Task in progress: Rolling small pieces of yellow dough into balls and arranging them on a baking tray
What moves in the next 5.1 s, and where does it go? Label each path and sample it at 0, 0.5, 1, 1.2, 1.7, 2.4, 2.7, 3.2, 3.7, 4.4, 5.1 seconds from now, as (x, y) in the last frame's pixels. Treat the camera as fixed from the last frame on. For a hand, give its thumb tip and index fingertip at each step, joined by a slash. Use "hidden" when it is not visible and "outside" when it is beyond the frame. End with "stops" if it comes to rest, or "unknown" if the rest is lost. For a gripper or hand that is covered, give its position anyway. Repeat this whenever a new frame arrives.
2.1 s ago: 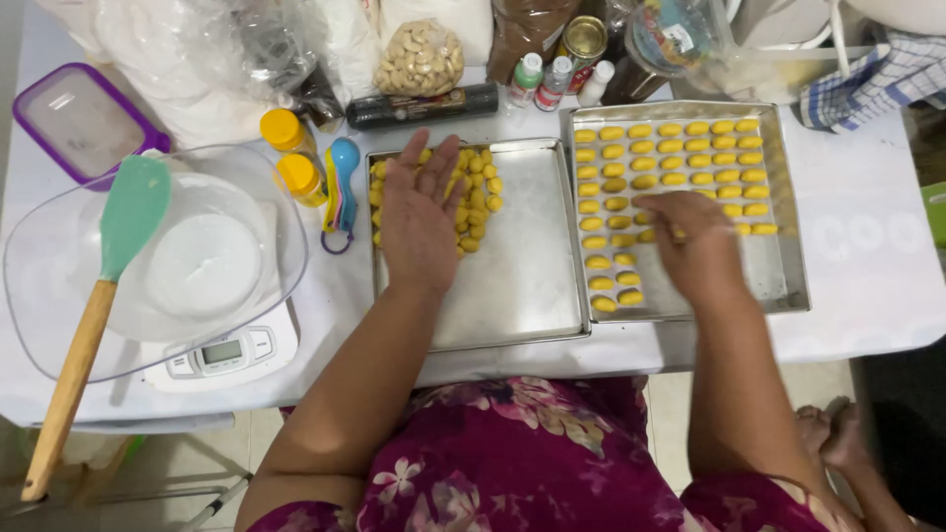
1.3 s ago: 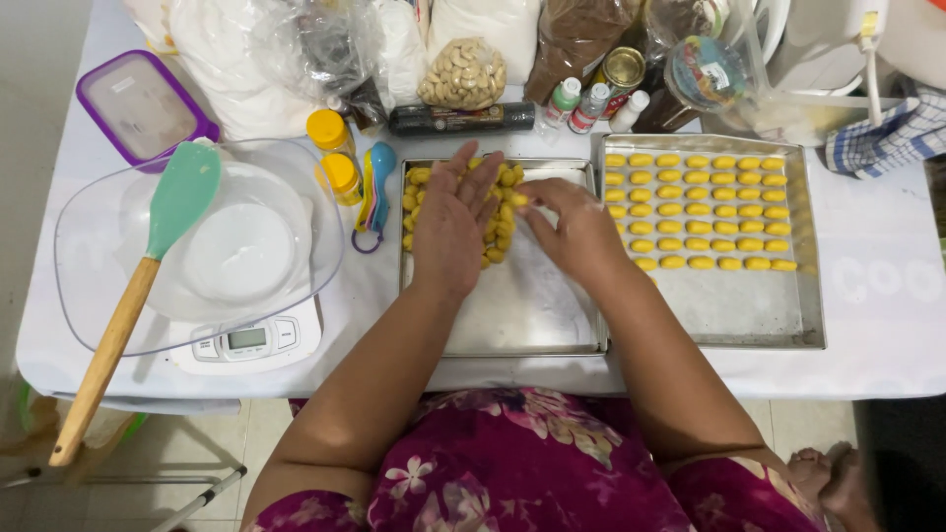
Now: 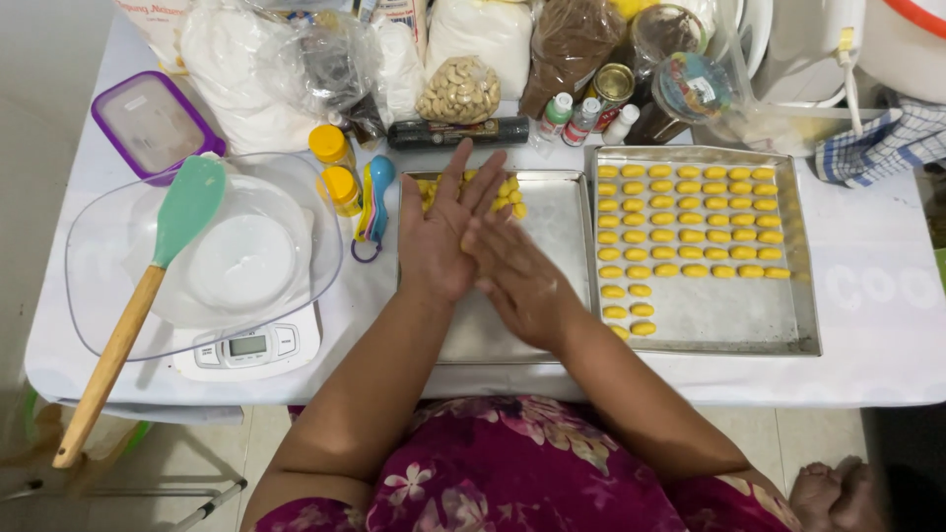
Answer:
left hand: (399, 178)/(465, 144) (422, 179)/(484, 151) (436, 186)/(505, 162) (387, 169)/(461, 129) (412, 172)/(476, 141) (388, 169)/(456, 132) (425, 186)/(490, 155) (397, 178)/(468, 143) (390, 171)/(457, 135) (405, 179)/(476, 143) (419, 183)/(487, 155)
right hand: (474, 285)/(463, 239) (451, 317)/(431, 276) (459, 287)/(446, 251) (480, 288)/(467, 246) (457, 325)/(436, 273) (479, 288)/(466, 238) (475, 275)/(470, 223) (474, 281)/(465, 230) (473, 301)/(454, 254) (476, 273)/(471, 220) (455, 296)/(441, 243)

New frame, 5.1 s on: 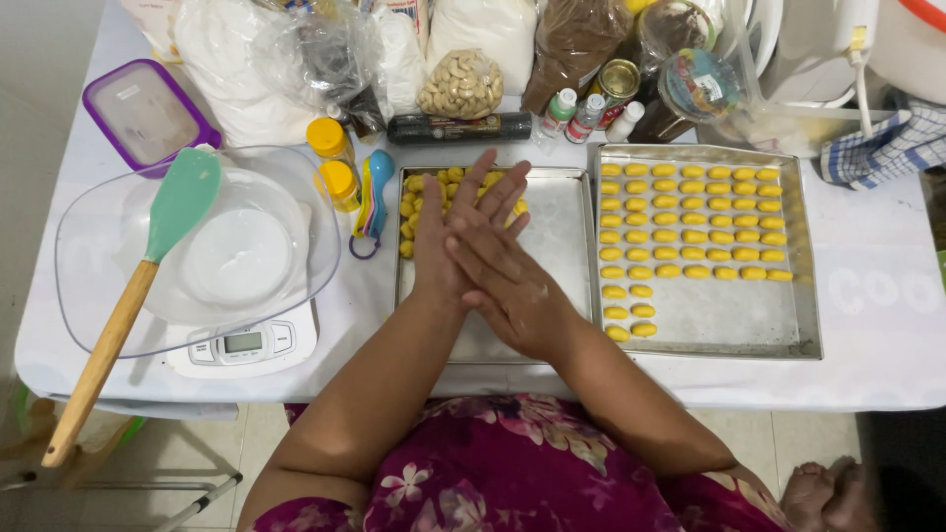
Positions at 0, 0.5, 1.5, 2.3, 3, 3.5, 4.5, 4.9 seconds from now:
yellow dough piece: (474, 239) (472, 241) hidden (462, 237) (457, 239) (464, 229) (578, 240) (701, 279)
right hand: (458, 295)/(444, 240) (471, 272)/(467, 219) (469, 303)/(456, 253) (465, 305)/(459, 238) (461, 313)/(451, 254) (474, 292)/(464, 230) (561, 253)/(567, 222) (697, 287)/(699, 270)

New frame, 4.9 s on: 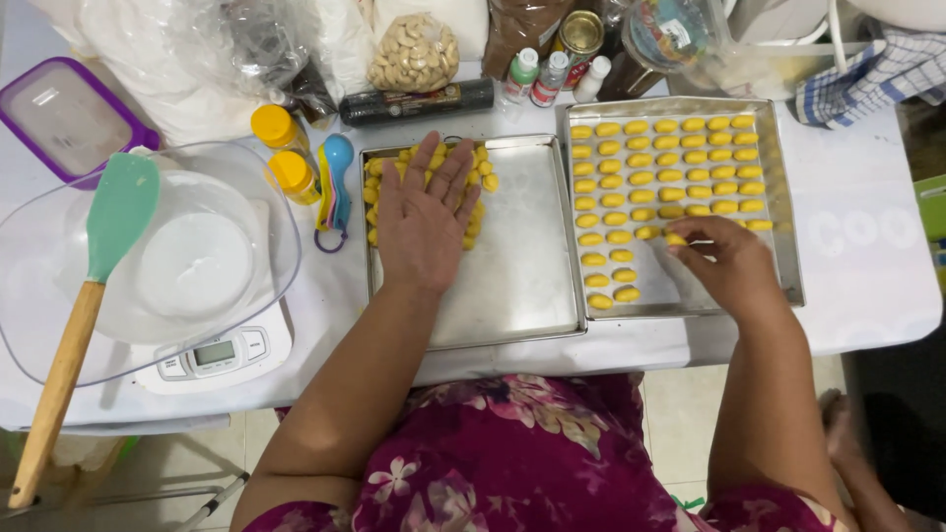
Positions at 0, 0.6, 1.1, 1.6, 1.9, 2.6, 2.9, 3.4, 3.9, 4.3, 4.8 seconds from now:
yellow dough piece: (676, 239) (649, 254) stops
left hand: (386, 164)/(435, 136) (363, 162)/(410, 132) (360, 157)/(405, 127) (357, 161)/(404, 127) (356, 160)/(402, 129) (343, 162)/(389, 128) (292, 156)/(339, 114) (236, 151)/(283, 101) (373, 158)/(425, 127) (385, 165)/(451, 134) (330, 162)/(403, 115)
right hand: (672, 247)/(673, 230) (648, 269)/(641, 239) (635, 298)/(631, 284) (619, 298)/(611, 294) (602, 304)/(597, 299) (628, 304)/(619, 296) (589, 249)/(582, 236) (453, 215)/(426, 191) (410, 249)/(387, 221) (420, 253)/(401, 205) (430, 266)/(414, 218)

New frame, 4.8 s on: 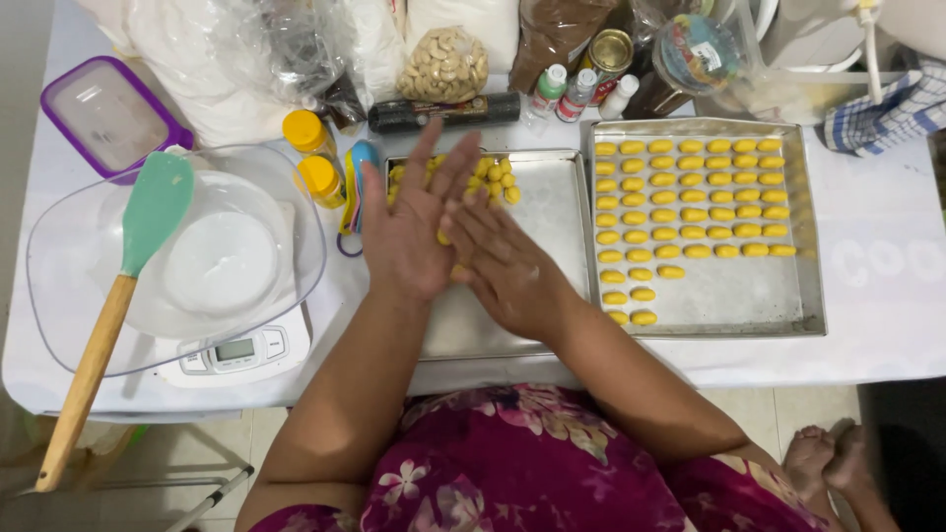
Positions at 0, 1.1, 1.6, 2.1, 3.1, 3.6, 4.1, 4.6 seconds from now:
yellow dough piece: (443, 236) (452, 230) (432, 239) (435, 238) (440, 237) (441, 234) (442, 230) (465, 230)
left hand: (360, 167)/(433, 123) (389, 169)/(466, 131) (360, 158)/(432, 113) (407, 173)/(477, 140) (370, 160)/(443, 122) (386, 160)/(472, 127) (392, 161)/(471, 128) (402, 167)/(473, 130)
right hand: (454, 275)/(441, 226) (457, 262)/(444, 212) (449, 300)/(431, 251) (427, 325)/(408, 270) (453, 298)/(435, 240) (454, 308)/(440, 269) (454, 297)/(439, 245) (478, 253)/(469, 194)

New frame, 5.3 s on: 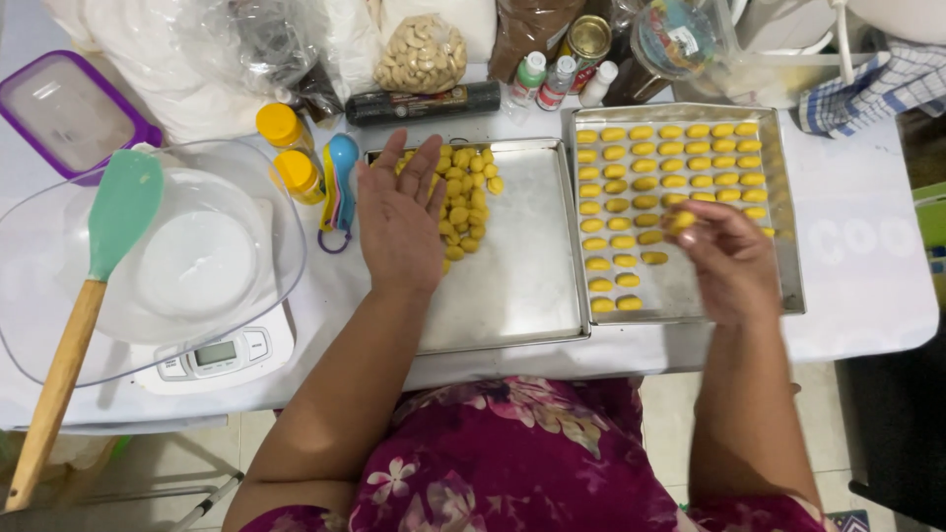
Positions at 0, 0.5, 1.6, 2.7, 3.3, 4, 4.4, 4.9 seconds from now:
yellow dough piece: (681, 222) (690, 257) (684, 260) stops
left hand: (358, 170)/(404, 135) (362, 168)/(403, 135) (362, 172)/(400, 140) (336, 161)/(372, 129) (397, 162)/(434, 142) (361, 160)/(421, 119) (391, 165)/(457, 131) (413, 170)/(478, 145)
right hand: (682, 239)/(690, 207) (695, 264)/(686, 248) (701, 271)/(697, 248) (489, 210)/(468, 192) (483, 202)/(472, 186) (424, 266)/(417, 220) (445, 288)/(425, 242) (450, 259)/(437, 210)

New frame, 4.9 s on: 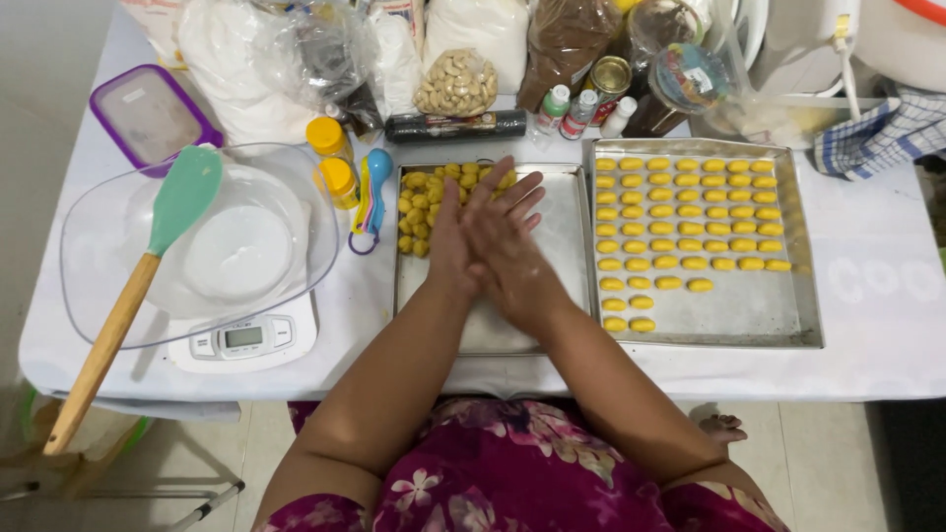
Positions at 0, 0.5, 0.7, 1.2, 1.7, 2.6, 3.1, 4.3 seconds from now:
left hand: (447, 178)/(509, 159) (418, 169)/(482, 140) (445, 174)/(510, 155) (418, 171)/(480, 142) (443, 169)/(511, 152) (422, 161)/(493, 134) (428, 167)/(495, 143) (424, 175)/(483, 152)
right hand: (474, 261)/(466, 214) (471, 265)/(466, 223) (464, 261)/(463, 210) (472, 268)/(463, 230) (461, 271)/(455, 222) (454, 283)/(445, 240) (463, 269)/(457, 219) (750, 274)/(757, 252)

